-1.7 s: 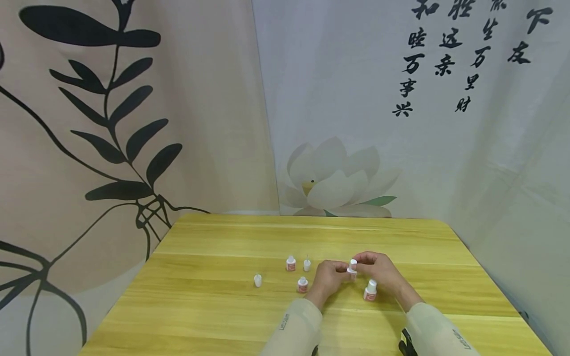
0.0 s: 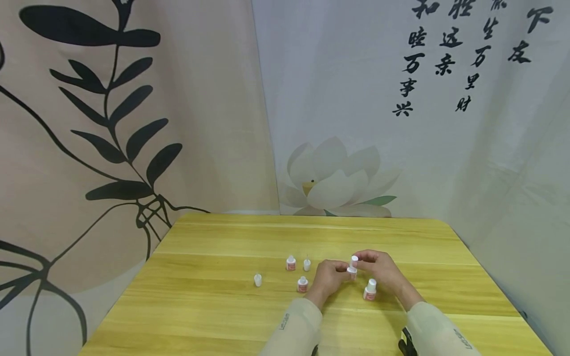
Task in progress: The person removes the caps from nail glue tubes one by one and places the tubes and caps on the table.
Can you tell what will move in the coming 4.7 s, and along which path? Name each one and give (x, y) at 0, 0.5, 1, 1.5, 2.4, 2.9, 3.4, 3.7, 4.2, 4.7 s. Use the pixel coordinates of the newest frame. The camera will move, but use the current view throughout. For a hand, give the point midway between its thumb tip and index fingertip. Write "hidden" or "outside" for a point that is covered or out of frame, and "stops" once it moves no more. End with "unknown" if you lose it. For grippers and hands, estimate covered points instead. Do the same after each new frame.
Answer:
white nail glue cap with brush: (354, 260) (356, 256) (364, 260) (367, 260) (361, 252) (363, 252) (373, 257) stops
right hand: (347, 259) (348, 255) (357, 257) (360, 258) (355, 248) (357, 249) (367, 253) stops

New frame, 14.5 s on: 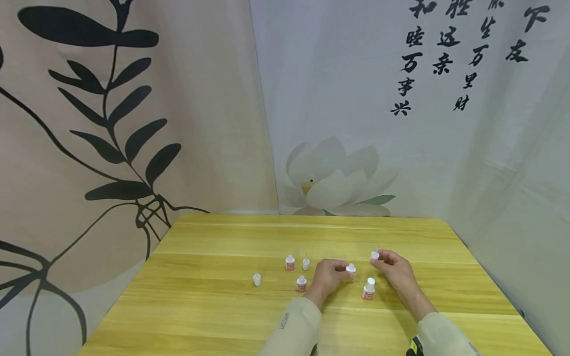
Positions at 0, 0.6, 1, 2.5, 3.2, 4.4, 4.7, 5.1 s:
white nail glue cap with brush: (375, 256) (373, 261) (372, 264) (370, 271) stops
right hand: (366, 256) (365, 262) (364, 265) (363, 272) (364, 275) (373, 272) (375, 275) (373, 283)

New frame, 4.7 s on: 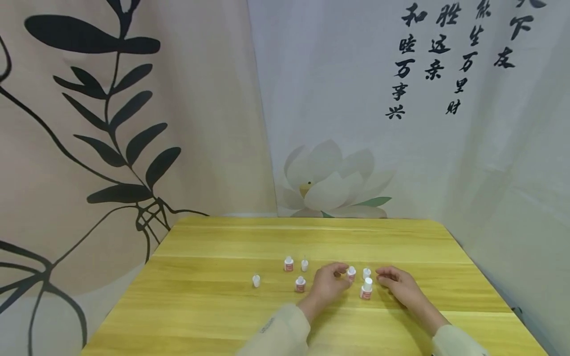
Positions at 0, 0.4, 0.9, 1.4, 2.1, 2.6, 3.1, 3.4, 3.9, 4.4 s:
left hand: (344, 274) (339, 277) (351, 283) (355, 281) (362, 282) stops
right hand: (372, 274) (371, 282) (362, 288) stops

